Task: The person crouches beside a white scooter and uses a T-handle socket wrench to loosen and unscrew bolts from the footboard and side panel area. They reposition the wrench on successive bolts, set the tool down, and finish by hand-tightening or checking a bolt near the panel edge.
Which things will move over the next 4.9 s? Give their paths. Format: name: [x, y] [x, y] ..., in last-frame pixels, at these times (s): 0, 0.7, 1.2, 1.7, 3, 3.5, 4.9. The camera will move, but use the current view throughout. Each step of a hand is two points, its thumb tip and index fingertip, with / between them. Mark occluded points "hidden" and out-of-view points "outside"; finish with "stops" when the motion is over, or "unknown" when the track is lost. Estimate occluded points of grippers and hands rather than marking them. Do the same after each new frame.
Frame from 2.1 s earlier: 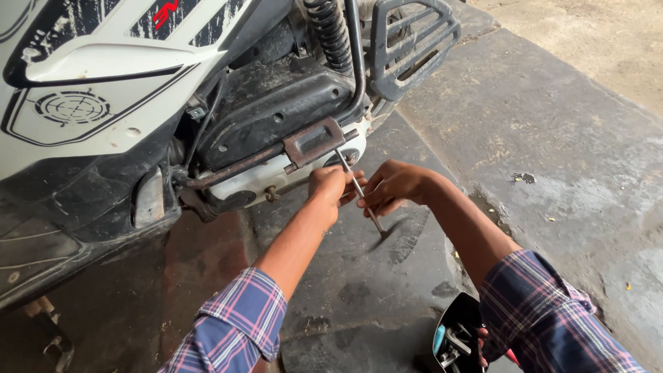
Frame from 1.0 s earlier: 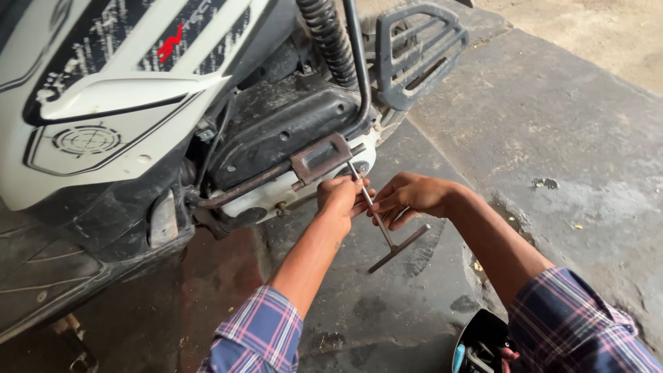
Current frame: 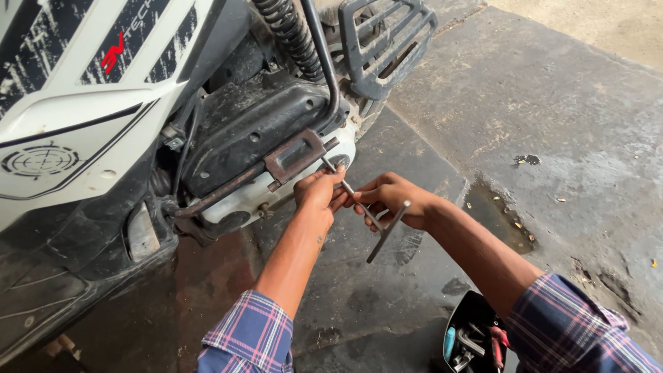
steel T-handle socket wrench: [355, 198] [353, 195] [361, 203] [366, 202] [367, 204] [368, 204] [362, 205]
left hand: [343, 168]/[338, 170] [340, 173]/[342, 170] [339, 174]/[344, 170] [344, 171]/[349, 171] [353, 176]/[355, 173] [350, 176]/[352, 170] [350, 182]/[351, 177]
right hand: [353, 196]/[351, 211] [360, 206]/[359, 193] [388, 230]/[375, 231] [391, 226]/[379, 232] [396, 237]/[379, 237] [396, 237]/[383, 235] [394, 246]/[383, 218]

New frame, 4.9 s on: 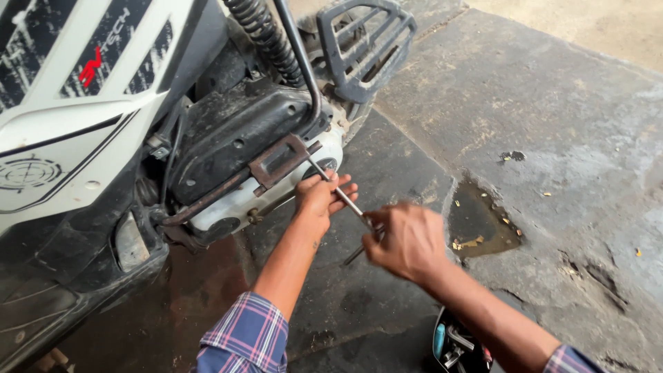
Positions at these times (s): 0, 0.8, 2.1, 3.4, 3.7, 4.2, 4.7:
right hand: [376, 236]/[366, 210] [343, 211]/[347, 220] [341, 214]/[344, 216] [342, 216]/[350, 217] [346, 207]/[347, 216] [343, 214]/[345, 218] [348, 218]/[357, 215]

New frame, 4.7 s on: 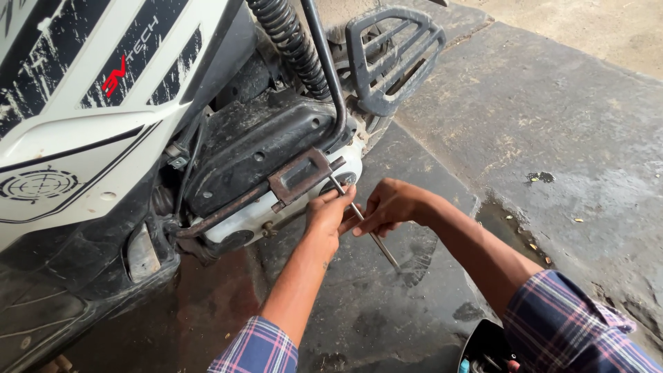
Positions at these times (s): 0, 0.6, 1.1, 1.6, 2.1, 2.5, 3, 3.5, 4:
steel T-handle socket wrench: [365, 222] [361, 224] [373, 226] [431, 202] [434, 188] [451, 175] [480, 167] [457, 191] [420, 197]
black plastic container of tools: [486, 352] [486, 352] [486, 352] [486, 352] [486, 352] [499, 353] outside outside [658, 290]
left hand: [353, 190]/[354, 190] [341, 194]/[345, 186] [355, 192]/[357, 194] [410, 172]/[411, 171] [417, 232]/[425, 247] [476, 356]/[481, 311] [572, 317]/[560, 297] [535, 279]/[526, 283] [407, 219]/[401, 217]
right hand: [362, 232]/[371, 229] [363, 228]/[362, 232] [394, 234]/[377, 232] [457, 213]/[438, 228] [451, 201]/[436, 207] [470, 185]/[455, 191] [501, 181]/[485, 188] [481, 204]/[465, 209] [441, 214]/[427, 216]

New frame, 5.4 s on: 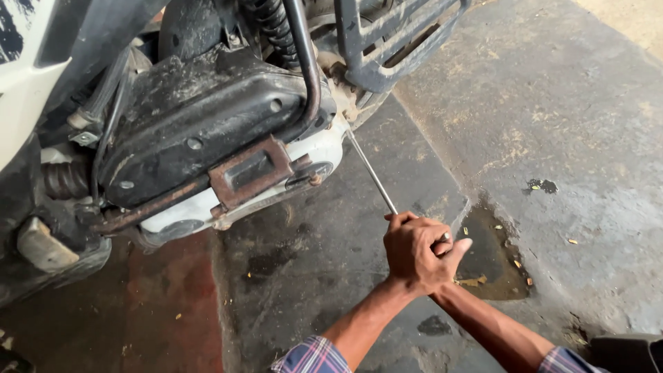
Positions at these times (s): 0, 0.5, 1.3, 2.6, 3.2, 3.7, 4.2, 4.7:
steel T-handle socket wrench: [382, 192] [378, 201] [373, 206] [376, 221] [376, 224] [377, 219] stops
left hand: [466, 247]/[443, 256] [446, 254]/[426, 267] [379, 217]/[384, 222] [383, 210]/[380, 210] [381, 202]/[381, 209] [370, 199]/[377, 196] [377, 201]/[382, 206] [383, 202]/[380, 207]
right hand: [430, 236]/[408, 235] [420, 249]/[398, 243] [399, 269]/[395, 203] [392, 248]/[385, 248] [384, 251]/[375, 258] [384, 250]/[379, 252] [385, 250]/[384, 253] [382, 251]/[392, 248]

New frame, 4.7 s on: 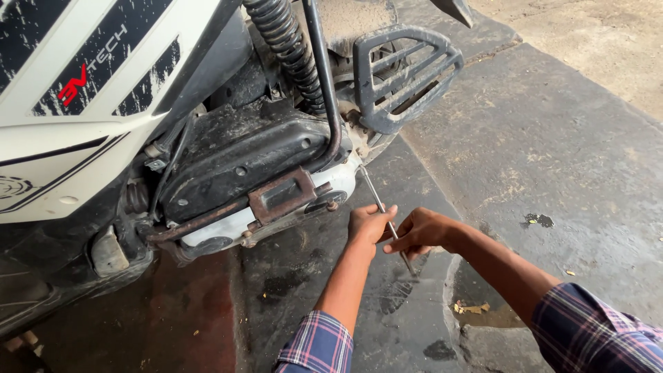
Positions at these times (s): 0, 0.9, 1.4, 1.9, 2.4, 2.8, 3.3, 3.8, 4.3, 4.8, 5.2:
steel T-handle socket wrench: [388, 222] [394, 224] [390, 224] [398, 225] [373, 299] [273, 316] [284, 298] [291, 281] [283, 283] stops
left hand: [395, 209]/[392, 214] [392, 204]/[392, 208] [387, 202]/[392, 204] [391, 204]/[394, 206] [358, 262]/[361, 267] [217, 275]/[228, 275] [200, 239]/[210, 231] [218, 224]/[237, 216] [237, 221]/[243, 218] [257, 219]/[259, 221] [261, 222]/[264, 225]
right hand: [393, 250]/[402, 250] [390, 245]/[385, 243] [396, 243]/[392, 248] [404, 254]/[401, 256] [398, 333]/[383, 313] [292, 325]/[282, 334] [295, 317]/[287, 315] [302, 300]/[292, 296] [292, 302]/[285, 298] [290, 297]/[284, 295] [285, 295]/[280, 291]

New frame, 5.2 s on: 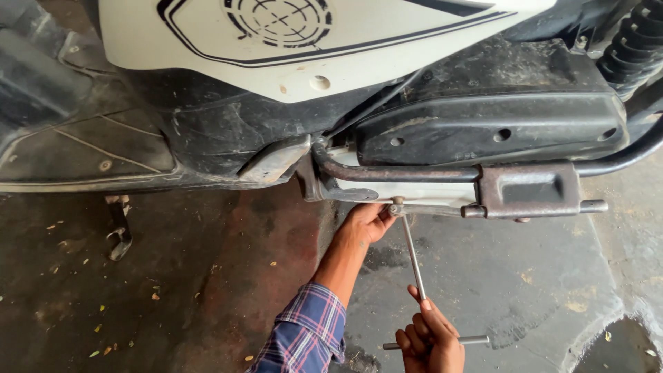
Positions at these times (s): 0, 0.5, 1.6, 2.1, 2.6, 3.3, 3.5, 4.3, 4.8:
steel T-handle socket wrench: [418, 279] [412, 280] [416, 265] [415, 270] [417, 266] [411, 292] [412, 296] [413, 289] [417, 287]
left hand: [394, 192]/[393, 196] [396, 193]/[394, 197] [454, 291]/[445, 288] [492, 364]/[452, 351] [439, 324]/[423, 333] [397, 325]/[397, 338] [398, 328]/[389, 335] [415, 256]/[420, 261] [416, 249]/[422, 256]

